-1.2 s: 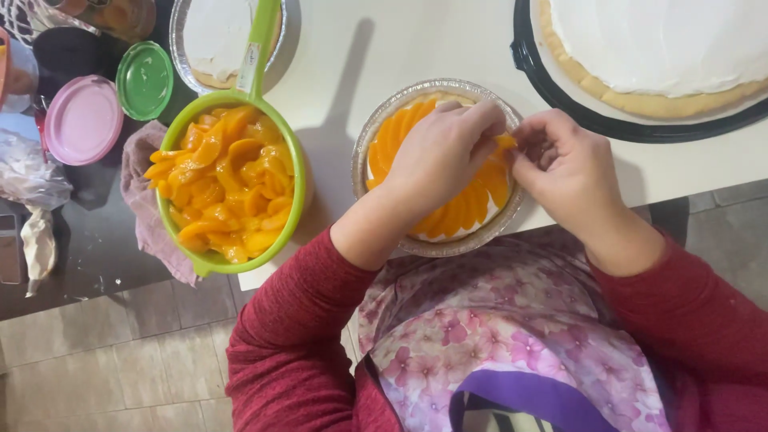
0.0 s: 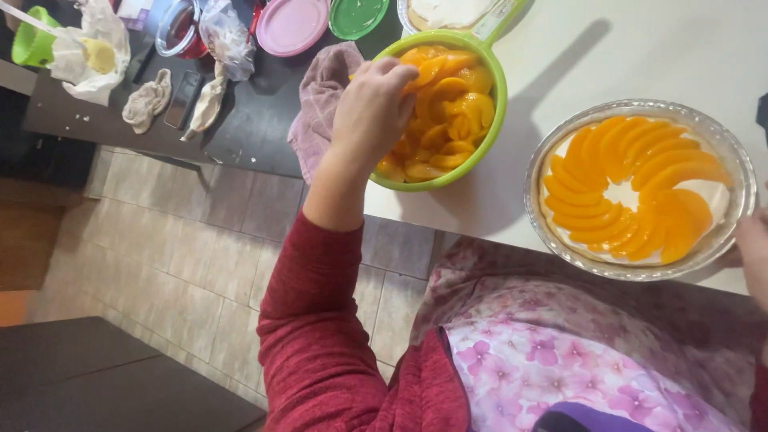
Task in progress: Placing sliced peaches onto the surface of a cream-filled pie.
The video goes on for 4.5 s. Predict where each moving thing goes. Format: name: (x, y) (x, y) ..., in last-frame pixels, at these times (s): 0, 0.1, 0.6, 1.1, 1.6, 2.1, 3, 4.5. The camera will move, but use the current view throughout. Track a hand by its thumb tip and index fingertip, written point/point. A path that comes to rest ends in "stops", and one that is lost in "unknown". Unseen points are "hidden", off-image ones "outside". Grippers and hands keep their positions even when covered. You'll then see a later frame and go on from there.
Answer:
peach slice: hidden hidden hidden hidden hidden hidden (452, 71) (419, 65)
left hand: (408, 97)/(412, 77) (414, 84)/(420, 62) (407, 65)/(410, 51) (468, 59)/(475, 43) (444, 51)/(458, 26) (460, 68)/(474, 48) (466, 79)/(476, 52) (407, 70)/(402, 53)

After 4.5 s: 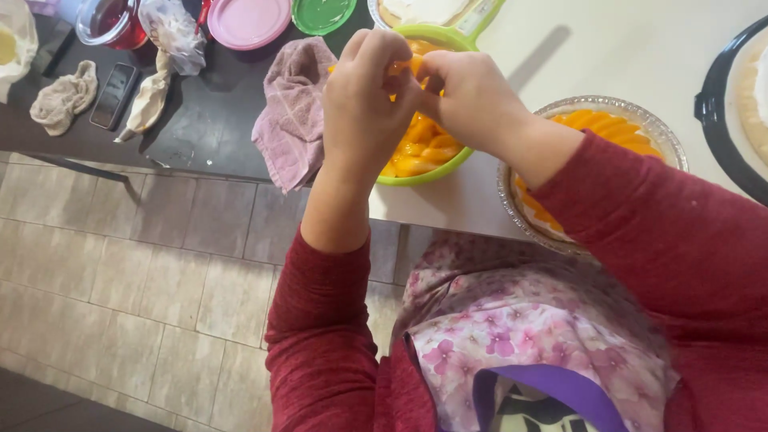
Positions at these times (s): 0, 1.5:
peach slice: (414, 74) (669, 199)
left hand: (406, 79)/(404, 61) (649, 197)/(656, 193)
right hand: (412, 94)/(422, 87) (675, 223)/(682, 208)

